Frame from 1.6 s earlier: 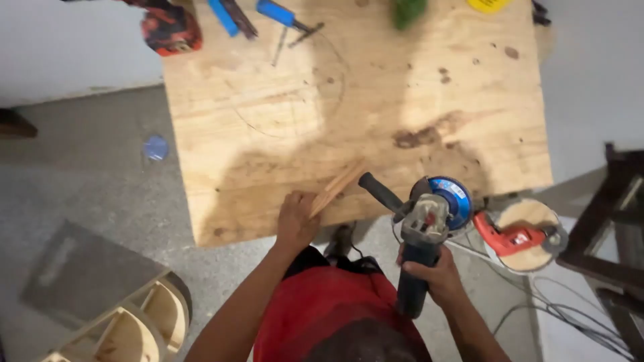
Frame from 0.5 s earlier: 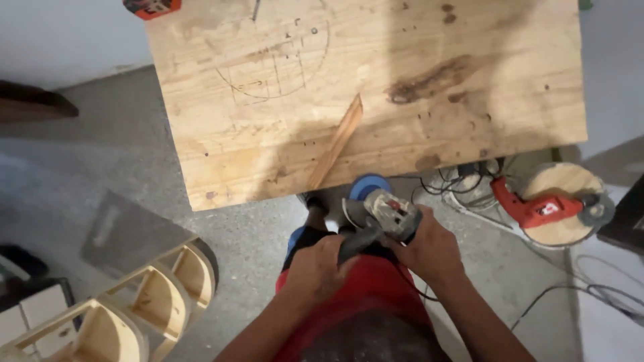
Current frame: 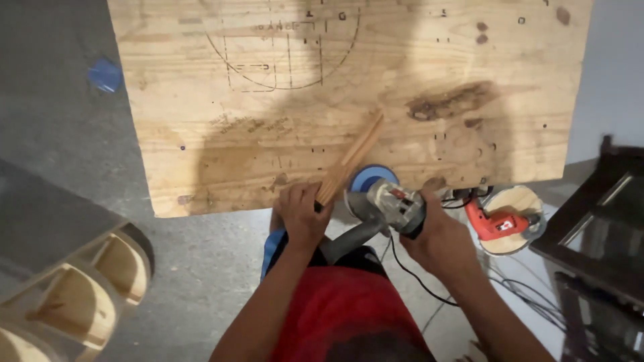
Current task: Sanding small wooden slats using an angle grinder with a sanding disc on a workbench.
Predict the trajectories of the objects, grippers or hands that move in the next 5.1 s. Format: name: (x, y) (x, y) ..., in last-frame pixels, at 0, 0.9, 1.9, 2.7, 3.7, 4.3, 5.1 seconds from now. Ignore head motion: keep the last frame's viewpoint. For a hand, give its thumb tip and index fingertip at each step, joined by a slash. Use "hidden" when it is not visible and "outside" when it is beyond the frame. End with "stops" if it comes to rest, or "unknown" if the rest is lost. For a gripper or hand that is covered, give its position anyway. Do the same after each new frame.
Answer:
angle grinder with blue sanding disc: (396, 206) (386, 198) (395, 227) (402, 163) (376, 193) (400, 173) (403, 190)
left hand: (338, 195)/(319, 185) (331, 192)/(322, 183) (357, 270)/(353, 246) (331, 192)/(328, 185) (328, 188)/(325, 187) (347, 195)/(327, 186) (326, 201)/(307, 188)
right hand: (402, 236)/(422, 198) (393, 223)/(403, 184) (388, 254)/(413, 228) (406, 197)/(424, 153) (390, 215)/(396, 172) (411, 205)/(427, 161) (408, 220)/(426, 180)

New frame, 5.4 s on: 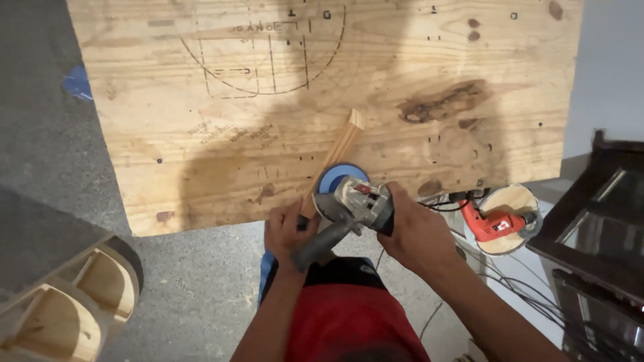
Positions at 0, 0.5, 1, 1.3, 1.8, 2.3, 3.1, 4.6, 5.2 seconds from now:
angle grinder with blue sanding disc: (365, 203) (366, 178) (374, 170) (386, 161) (369, 192) (389, 237) (387, 247) (364, 197) (385, 171)
left hand: (322, 212)/(303, 201) (315, 207)/(301, 200) (309, 214)/(304, 202) (312, 210)/(303, 202) (315, 210)/(300, 199) (343, 274)/(349, 259) (335, 277)/(347, 267) (320, 207)/(301, 197) (320, 228)/(303, 196)
right hand: (378, 231)/(388, 187) (383, 210)/(392, 165) (387, 202)/(398, 157) (397, 192)/(411, 148) (385, 223)/(393, 180) (389, 269)/(409, 230) (388, 282)/(405, 237) (379, 234)/(383, 180) (393, 207)/(407, 158)

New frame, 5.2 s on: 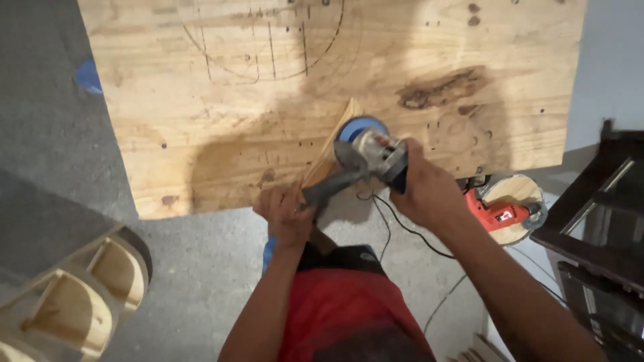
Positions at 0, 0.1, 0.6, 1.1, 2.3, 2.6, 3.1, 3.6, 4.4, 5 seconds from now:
angle grinder with blue sanding disc: (383, 156) (363, 181) (400, 171) (350, 182) (343, 176) (367, 149) (352, 179) (374, 187) (346, 170) (360, 142)
small wooden slat: (329, 151) (327, 150) (321, 155) (317, 144) (318, 141) (314, 149) (319, 143) (315, 148) (308, 138) (309, 147)
left hand: (320, 210)/(304, 180) (322, 196)/(299, 182) (311, 191)/(293, 181) (313, 193)/(288, 180) (308, 192)/(290, 179) (309, 188)/(289, 177) (302, 187)/(288, 181) (295, 194)/(285, 188) (295, 189)/(283, 185) (304, 192)/(285, 188)
right hand: (391, 191)/(405, 143) (380, 218)/(383, 169) (402, 207)/(425, 162) (363, 215)/(369, 166) (364, 209)/(362, 158) (379, 186)/(389, 138) (372, 211)/(371, 161) (382, 221)/(397, 171) (364, 203)/(366, 156) (376, 183)/(382, 132)

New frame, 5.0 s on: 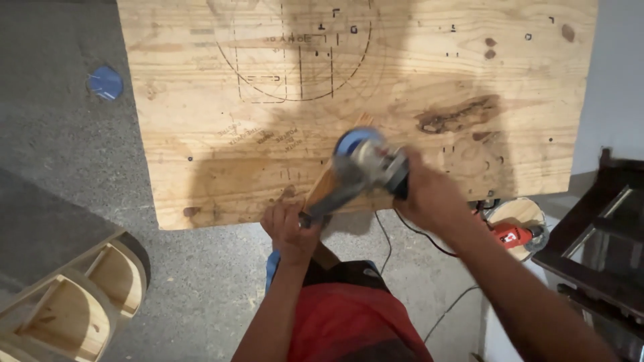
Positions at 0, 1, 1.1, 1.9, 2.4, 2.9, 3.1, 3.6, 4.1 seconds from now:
angle grinder with blue sanding disc: (380, 165) (369, 196) (388, 154) (361, 189) (380, 166) (390, 149) (349, 215) (358, 210) (391, 155)
right hand: (395, 205)/(402, 156) (384, 226)/(386, 177) (400, 190)/(413, 141) (381, 222)/(387, 174) (391, 209)/(403, 152) (404, 190)/(416, 133) (370, 244)/(367, 194) (375, 241)/(377, 191) (398, 193)/(414, 143)

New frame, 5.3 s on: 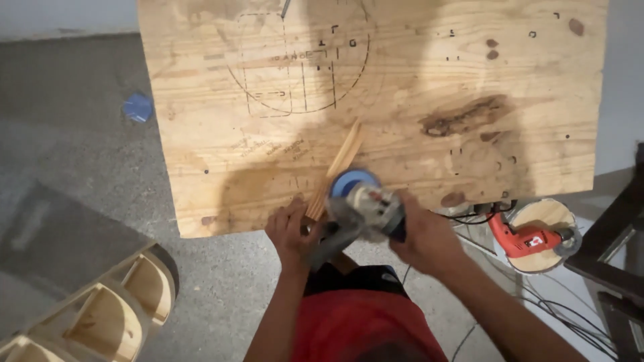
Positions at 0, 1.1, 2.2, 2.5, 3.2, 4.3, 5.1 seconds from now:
angle grinder with blue sanding disc: (376, 209) (409, 149) (376, 182) (368, 197) (379, 207) (357, 219) (392, 175)
small wooden slat: (334, 171) (333, 167) (332, 166) (336, 165) (333, 163) (333, 159) (324, 158)
left hand: (323, 213)/(307, 200) (329, 213)/(309, 211) (325, 219)/(310, 221) (329, 222)/(308, 223) (327, 210)/(307, 198) (322, 213)/(306, 198) (315, 212)/(294, 191)
right hand: (390, 242)/(399, 193) (411, 185)/(432, 146) (389, 215)/(395, 167) (380, 231)/(386, 184) (383, 233)/(399, 191) (373, 248)/(374, 200) (380, 208)/(407, 167)

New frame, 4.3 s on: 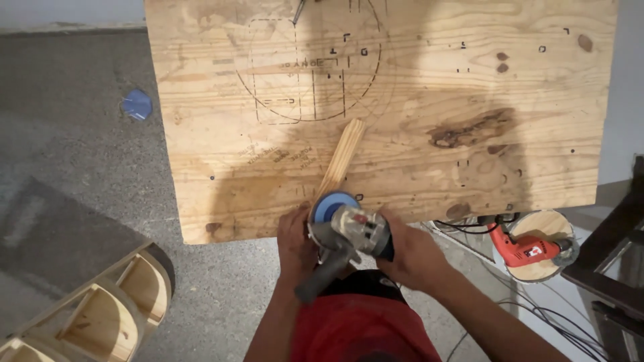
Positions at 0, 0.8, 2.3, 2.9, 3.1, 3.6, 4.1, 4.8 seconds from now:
angle grinder with blue sanding disc: (361, 231) (398, 189) (386, 153) (355, 214) (361, 187) (451, 173) (453, 240) (424, 143)
small wooden slat: (337, 169) (328, 168) (328, 175) (335, 166) (333, 165) (331, 168) (313, 152) (300, 149)
left hand: (326, 224)/(309, 208) (318, 222)/(297, 201) (316, 221)/(302, 211) (309, 228)/(304, 210) (306, 221)/(300, 206) (322, 220)/(299, 198) (285, 195)/(270, 178) (285, 202)/(264, 185)
right hand: (377, 261)/(379, 212) (386, 221)/(414, 181) (385, 191)/(403, 148) (370, 244)/(370, 204) (375, 218)/(381, 179) (442, 181)/(471, 160) (447, 251)/(438, 223) (432, 157)/(398, 151)

